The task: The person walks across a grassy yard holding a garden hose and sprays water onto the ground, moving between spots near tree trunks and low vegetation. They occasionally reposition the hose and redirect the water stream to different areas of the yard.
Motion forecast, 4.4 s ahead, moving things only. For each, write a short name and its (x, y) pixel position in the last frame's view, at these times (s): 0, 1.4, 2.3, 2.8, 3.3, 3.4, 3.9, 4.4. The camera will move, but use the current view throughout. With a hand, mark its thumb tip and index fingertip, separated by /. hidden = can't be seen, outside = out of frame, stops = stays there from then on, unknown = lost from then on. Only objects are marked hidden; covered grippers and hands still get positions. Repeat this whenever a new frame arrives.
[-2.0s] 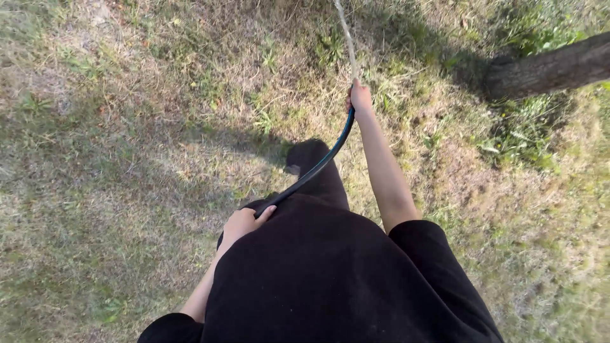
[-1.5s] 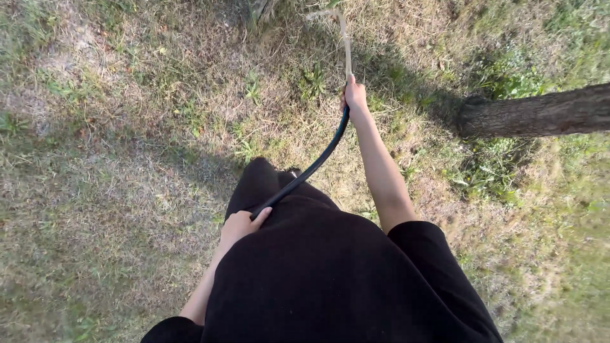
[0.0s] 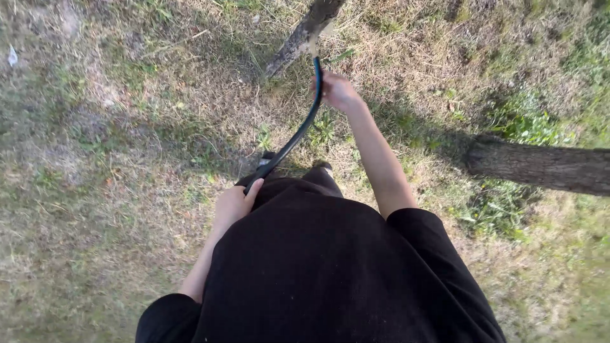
dark garden hose with blue stripe: (299, 134) (343, 188) (335, 203) (341, 191) (353, 213) (354, 217) (372, 230) (377, 241)
left hand: (261, 182)/(247, 203) (340, 244)/(335, 260) unknown
right hand: (326, 74)/(317, 71) (331, 122)/(329, 114) (328, 134)/(330, 132) (330, 131)/(334, 130) (337, 130)/(338, 135) (345, 131)/(348, 130) (359, 145)/(360, 147) (376, 159)/(379, 164)

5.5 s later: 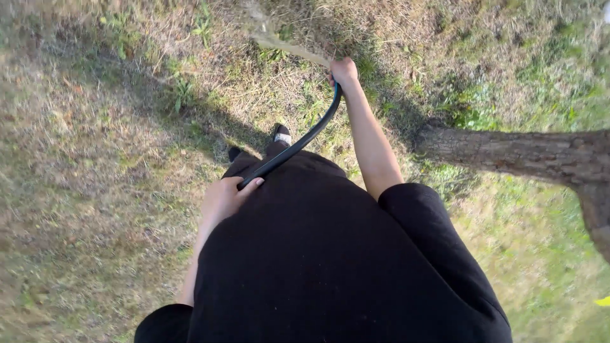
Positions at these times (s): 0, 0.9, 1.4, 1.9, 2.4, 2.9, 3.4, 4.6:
dark garden hose with blue stripe: (304, 141) (316, 255) (340, 288) (348, 302) (365, 258) (379, 237) (373, 225) (370, 247)
left hand: (261, 182)/(241, 194) (252, 242)/(231, 230) (282, 285)/(260, 269) (303, 310)/(284, 294) (332, 257)/(320, 246) (356, 233)/(337, 228) (373, 235)/(349, 227) (383, 260)/(360, 247)
right hand: (330, 62)/(335, 65) (433, 263)/(424, 263) (443, 278)/(436, 281) (420, 270)/(420, 273) (426, 250)/(423, 254) (428, 232)/(423, 236) (403, 212)/(400, 217) (394, 226)/(384, 226)

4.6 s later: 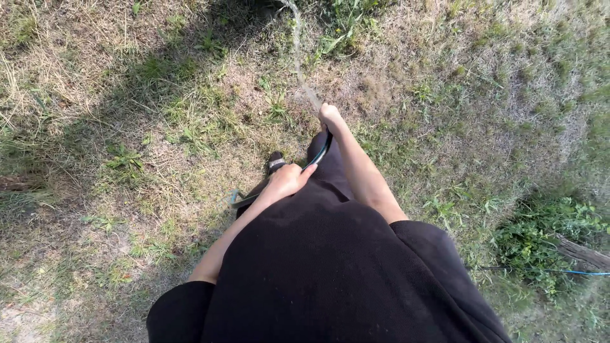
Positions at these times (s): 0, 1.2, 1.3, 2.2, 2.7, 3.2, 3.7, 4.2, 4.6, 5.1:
dark garden hose with blue stripe: (321, 154) (365, 109) (363, 107) (317, 113) (323, 116) (297, 125) (270, 113) (290, 108) (265, 114) (307, 114)
left hand: (315, 166)/(297, 183) (367, 124)/(353, 138) (364, 123)/(350, 135) (313, 129)/(299, 150) (318, 131)/(301, 152) (291, 150)/(280, 170) (263, 147)/(255, 173) (272, 144)/(259, 170) (252, 149)/(246, 173) (299, 131)/(292, 152)
right hand: (325, 104)/(321, 116) (348, 48)/(352, 67) (345, 47)/(350, 67) (330, 51)/(327, 51) (339, 60)/(333, 63) (305, 75)/(304, 74) (325, 79)/(315, 74) (340, 83)/(332, 80) (334, 82)/(327, 79) (313, 66)/(317, 52)

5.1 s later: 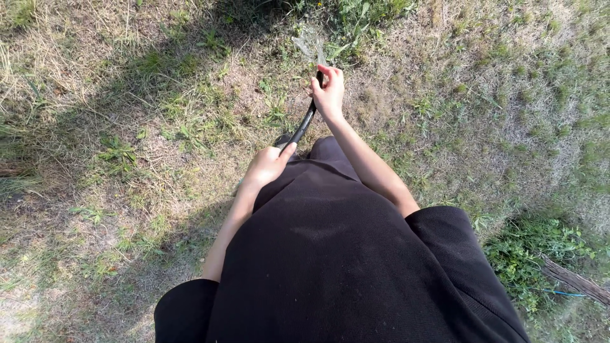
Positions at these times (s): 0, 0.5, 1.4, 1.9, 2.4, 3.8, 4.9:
dark garden hose with blue stripe: (303, 127) (330, 131) (332, 125) (313, 127) (285, 130) (299, 135) (351, 155)
left hand: (293, 145)/(286, 164) (319, 147)/(300, 162) (319, 143)/(299, 157) (302, 146)/(292, 160) (281, 155)/(276, 179) (294, 160)/(283, 182) (345, 163)/(323, 166)
right hand: (313, 78)/(318, 66) (356, 79)/(366, 83) (361, 78)/(373, 83) (330, 69)/(337, 70) (276, 64)/(282, 64) (286, 70)/(285, 88) (365, 107)/(362, 120)

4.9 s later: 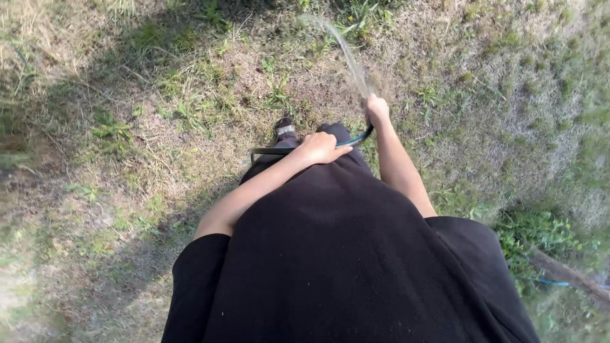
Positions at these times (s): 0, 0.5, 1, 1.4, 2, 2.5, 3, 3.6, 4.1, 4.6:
dark garden hose with blue stripe: (356, 140) (365, 148) (361, 137) (357, 132) (350, 128) (359, 138) (356, 130) (350, 116) (338, 108) (324, 34)
left hand: (351, 148)/(328, 150) (358, 156)/(333, 154) (350, 148)/(324, 148) (347, 144)/(321, 146) (342, 139)/(316, 147) (350, 147)/(322, 149) (345, 144)/(319, 148) (337, 135)/(312, 145) (327, 130)/(307, 141) (307, 69)/(298, 98)
right hand: (371, 92)/(368, 105) (407, 103)/(393, 117) (399, 88)/(387, 100) (391, 77)/(381, 92) (364, 76)/(360, 94) (383, 93)/(375, 110) (380, 67)/(377, 85) (374, 38)/(365, 59) (351, 25)/(346, 47) (371, 5)/(345, 10)

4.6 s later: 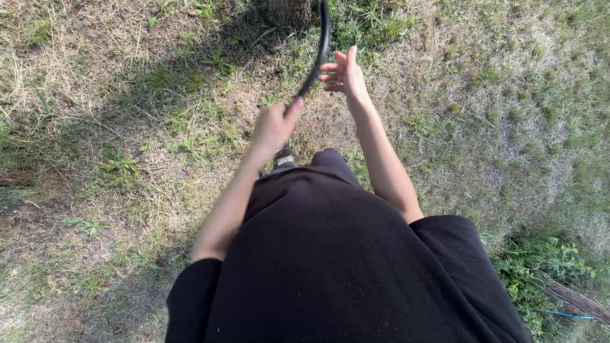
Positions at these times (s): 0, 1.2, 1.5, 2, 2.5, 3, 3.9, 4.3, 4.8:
dark garden hose with blue stripe: (315, 72) outside outside (270, 86) (270, 82) (266, 87) (269, 83) stops
left hand: (301, 102)/(293, 127) (379, 15)/(362, 37) outside/(322, 10) outside outside outside outside outside outside
right hand: (355, 48)/(333, 53) (400, 51)/(421, 16) (390, 51)/(407, 19) (416, 71)/(432, 47) (415, 68)/(432, 44) (412, 64)/(428, 39) (410, 72)/(426, 48) (411, 73)/(426, 50) (411, 76)/(427, 54)

